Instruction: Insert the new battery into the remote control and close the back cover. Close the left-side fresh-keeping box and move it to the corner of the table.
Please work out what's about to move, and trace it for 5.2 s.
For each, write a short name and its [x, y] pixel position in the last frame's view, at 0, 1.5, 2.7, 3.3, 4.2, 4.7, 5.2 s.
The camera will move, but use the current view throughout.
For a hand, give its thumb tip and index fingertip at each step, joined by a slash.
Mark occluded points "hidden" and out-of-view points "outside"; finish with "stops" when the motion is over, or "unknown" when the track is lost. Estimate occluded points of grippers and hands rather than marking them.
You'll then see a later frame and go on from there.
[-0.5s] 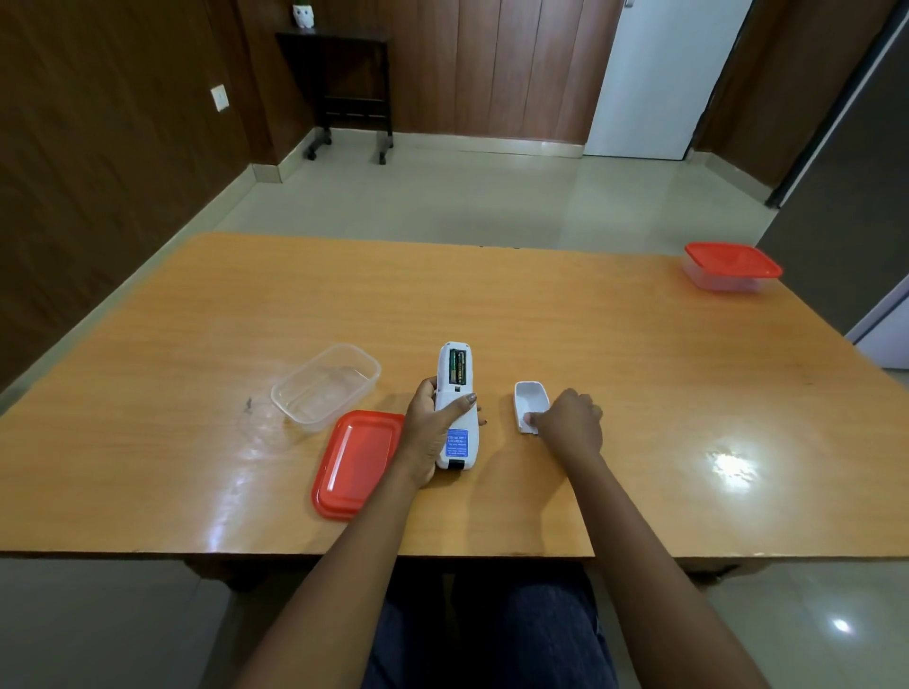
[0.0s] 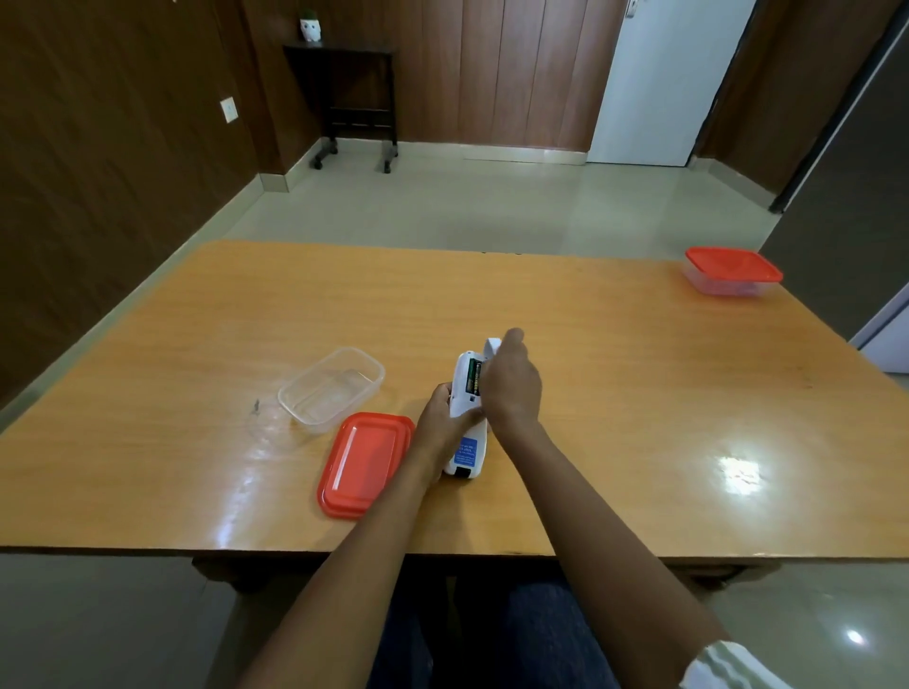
white remote control: [467, 413] [470, 411] [495, 401] stops
white battery cover: [491, 348] [473, 377] hidden hidden hidden hidden hidden
red plastic lid: [365, 463] [365, 463] [365, 463] [382, 451] [322, 383] [330, 387] [347, 405]
clear plastic container: [331, 389] [331, 389] [331, 389] [331, 389] [340, 409] [346, 417] [355, 424]
left hand: [489, 403]/[474, 392] [478, 415]/[472, 402] [425, 412]/[436, 385] [366, 457]/[369, 421] [286, 397]/[296, 395] [286, 370]/[298, 380] [318, 365]/[314, 399]
right hand: [501, 354]/[501, 352] [486, 350]/[480, 350] [505, 398]/[506, 374] [409, 396]/[410, 387] [376, 346]/[387, 362] [384, 373]/[375, 389] [391, 352]/[374, 380]

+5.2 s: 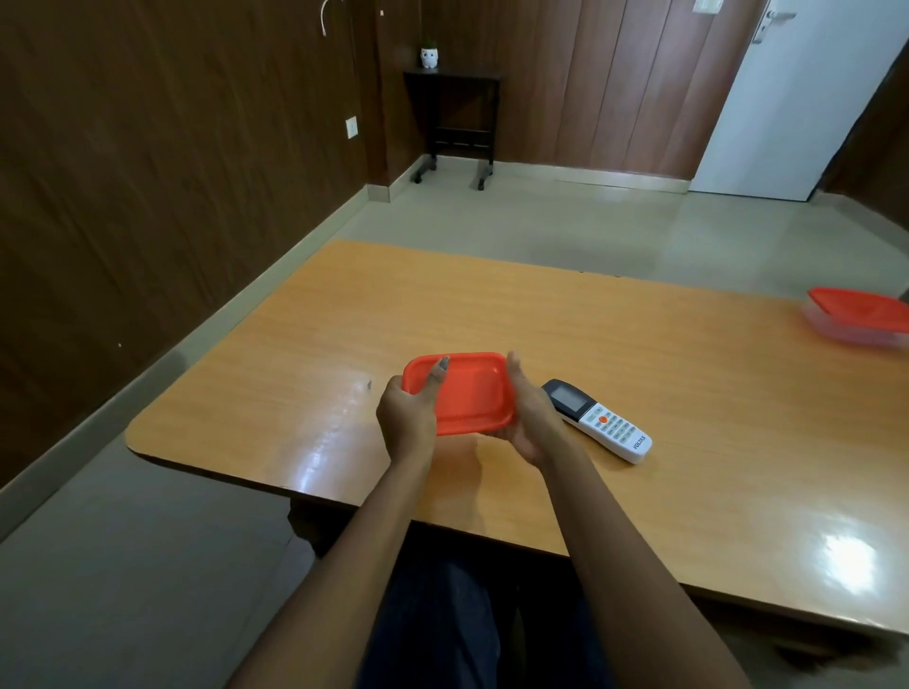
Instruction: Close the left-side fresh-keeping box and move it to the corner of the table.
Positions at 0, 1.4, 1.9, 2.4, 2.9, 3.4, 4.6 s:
white remote control: [598, 420] [598, 420] [598, 420] [598, 420] [598, 420] [592, 420] [546, 293]
red plastic lid: [462, 392] [248, 381] [191, 384] [182, 375] [198, 392] [198, 392] hidden
clear plastic container: [462, 412] [262, 406] [214, 406] [184, 400] [204, 413] [204, 413] hidden
left hand: [440, 354]/[428, 385] [204, 375]/[155, 391] [190, 410]/[148, 397] [219, 370]/[205, 359] [476, 370]/[481, 376] [556, 435]/[558, 405] [544, 291]/[539, 293]
right hand: [503, 351]/[480, 376] [304, 371]/[281, 353] [231, 381]/[228, 360] [311, 354]/[297, 346] [565, 382]/[546, 377] [595, 439]/[598, 407] [539, 300]/[540, 301]

